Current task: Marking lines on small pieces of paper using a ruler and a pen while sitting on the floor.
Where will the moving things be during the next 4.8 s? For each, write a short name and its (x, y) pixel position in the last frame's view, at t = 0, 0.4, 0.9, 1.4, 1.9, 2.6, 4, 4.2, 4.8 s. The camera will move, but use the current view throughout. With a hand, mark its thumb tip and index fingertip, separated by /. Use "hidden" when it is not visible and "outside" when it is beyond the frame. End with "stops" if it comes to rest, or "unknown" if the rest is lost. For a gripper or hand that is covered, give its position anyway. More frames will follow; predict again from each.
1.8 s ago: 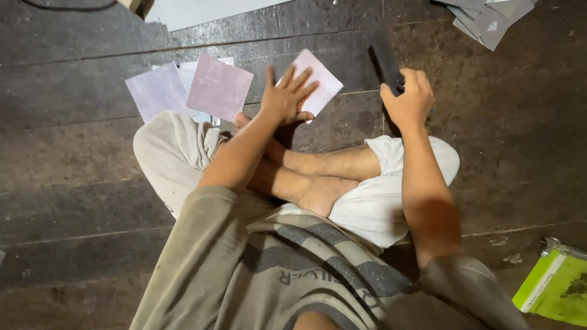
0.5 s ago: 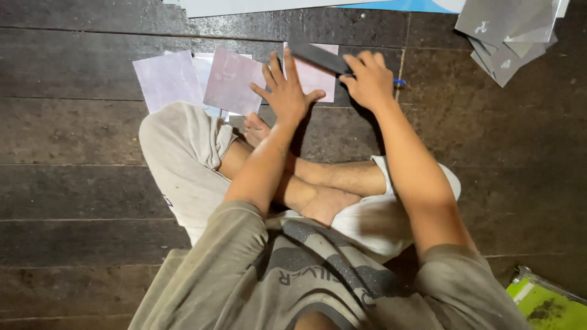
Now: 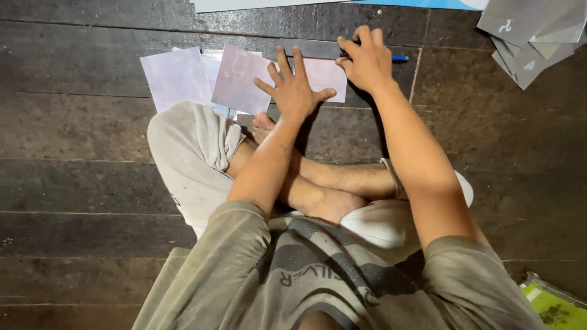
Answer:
dark metal ruler: (326, 50) (330, 49) (333, 48) (333, 47) (331, 56) (343, 141) (351, 138) (358, 123) (391, 74)
blue pen: (389, 58) (389, 57) (337, 60) (333, 63) (422, 86) (350, 82) (380, 135) (390, 124) (408, 87)
pink paper square with gray back: (319, 75) (320, 75) (320, 75) (320, 75) (320, 75) (321, 73) (529, 10) stops
pink paper square with gray back: (243, 80) (243, 80) (243, 80) (243, 80) (243, 80) (243, 80) (252, 88) (243, 62) (305, 62)
left hand: (336, 90)/(294, 48) (295, 42)/(286, 38) (298, 42)/(286, 38) (298, 40)/(286, 35) (303, 66)/(295, 49) (326, 84)/(298, 65) (251, 76)/(234, 39) (234, 51)/(226, 25) (312, 92)/(303, 46)
right hand: (339, 60)/(340, 42) (339, 58)/(340, 36) (331, 54)/(334, 57) (330, 60)/(334, 62) (416, 86)/(415, 77) (335, 94)/(347, 74) (358, 146)/(363, 129) (366, 134)/(373, 118) (388, 99)/(406, 87)

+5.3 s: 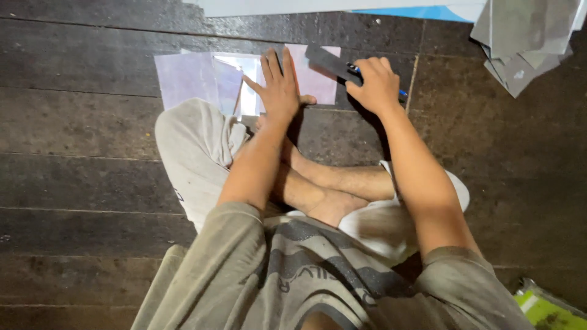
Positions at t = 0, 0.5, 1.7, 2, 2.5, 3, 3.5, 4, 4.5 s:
dark metal ruler: (345, 72) (321, 57) (326, 54) (328, 53) (328, 62) (349, 121) (404, 91) (381, 89) (377, 93)
blue pen: (377, 81) (350, 63) (320, 66) (349, 70) (404, 93) (400, 134) (429, 135) (406, 127) (400, 129)
pink paper square with gray back: (311, 74) (312, 81) (314, 82) (314, 82) (314, 82) (314, 82) (310, 94) stops
left hand: (317, 100)/(283, 50) (319, 103)/(284, 56) (294, 54)/(282, 43) (294, 54)/(282, 41) (297, 67)/(293, 49) (327, 123)/(321, 113) (310, 121)/(311, 89) (329, 107)/(301, 77) (338, 114)/(327, 81)
right hand: (352, 83)/(357, 65) (322, 66)/(322, 51) (314, 65)/(323, 68) (345, 66)/(351, 70) (408, 78)/(409, 69) (370, 130)/(373, 113) (399, 119)/(416, 107) (376, 115)/(392, 101) (374, 115)/(390, 100)

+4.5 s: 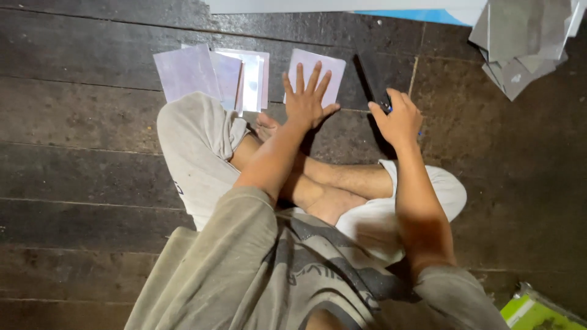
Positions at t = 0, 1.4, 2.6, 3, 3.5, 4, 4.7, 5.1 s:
dark metal ruler: (376, 82) (328, 51) (332, 50) (331, 51) (332, 52) (331, 52) (334, 71) (357, 115)
blue pen: (398, 117) (369, 67) (361, 96) (361, 73) (318, 61) (324, 61) (404, 85) (410, 121)
left hand: (338, 104)/(328, 71) (319, 74)/(297, 53) (297, 52)/(286, 40) (296, 50)/(287, 42) (294, 47)/(285, 42) (293, 48)/(284, 42) (297, 80)/(294, 62) (338, 116)/(327, 101)
right hand: (373, 103)/(388, 89) (345, 65)/(340, 52) (329, 97)/(340, 89) (359, 61)/(356, 56) (313, 61)/(320, 60) (321, 61)/(327, 64) (405, 88)/(401, 77) (379, 121)/(382, 101)

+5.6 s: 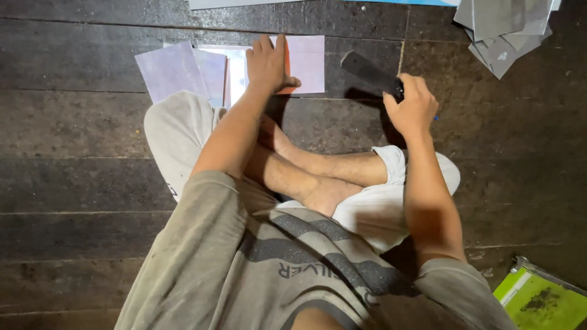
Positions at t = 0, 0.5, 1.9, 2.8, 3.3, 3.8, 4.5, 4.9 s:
dark metal ruler: (376, 77) (378, 75) (360, 67) (311, 58) (304, 46) (303, 53) (313, 49) (312, 47)
blue pen: (415, 104) (399, 90) (384, 85) (364, 66) (350, 59) (344, 66) (343, 57) (301, 57)
pink paper square with gray back: (297, 64) (308, 82) (304, 73) (302, 66) (300, 69) stops
left hand: (296, 81)/(278, 33) (291, 77)/(282, 55) (300, 99)/(295, 57) (307, 90)/(269, 49) (307, 89)/(272, 47) (307, 93)/(276, 45) (276, 49)/(266, 37) (279, 47)/(267, 34)
right hand: (389, 92)/(399, 76) (385, 92)/(396, 77) (370, 91)/(380, 71) (332, 70)/(331, 49) (320, 56)/(318, 37) (318, 62)/(313, 43) (332, 39)/(334, 35) (301, 59)/(308, 59)

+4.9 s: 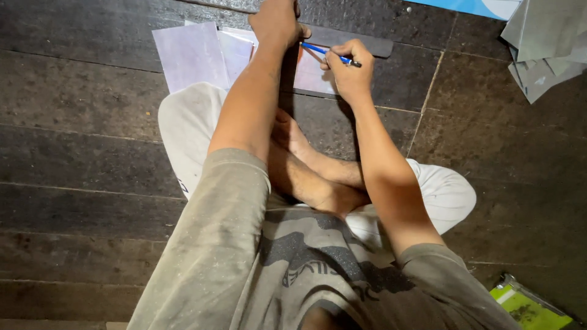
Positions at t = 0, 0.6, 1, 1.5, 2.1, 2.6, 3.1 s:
dark metal ruler: (341, 40) (343, 37) (336, 55) (377, 98) (431, 76) (417, 75) (398, 74)
blue pen: (331, 54) (379, 61) (433, 97) (427, 133) (431, 115) hidden hidden
pink paper square with gray back: (319, 68) (319, 68) (319, 68) (323, 69) (323, 56) (308, 72) (306, 61)
left hand: (305, 36)/(295, 19) (306, 30)/(295, 16) (299, 50)/(301, 38) (333, 68)/(311, 39) (311, 69)/(287, 40) (319, 102)/(281, 86) (296, 85)/(305, 58)
right hand: (330, 56)/(338, 57) (379, 61)/(385, 64) (428, 86)/(428, 71) (397, 117)/(405, 100) (415, 106)/(433, 93) (403, 106)/(423, 95) (396, 110)/(415, 93)

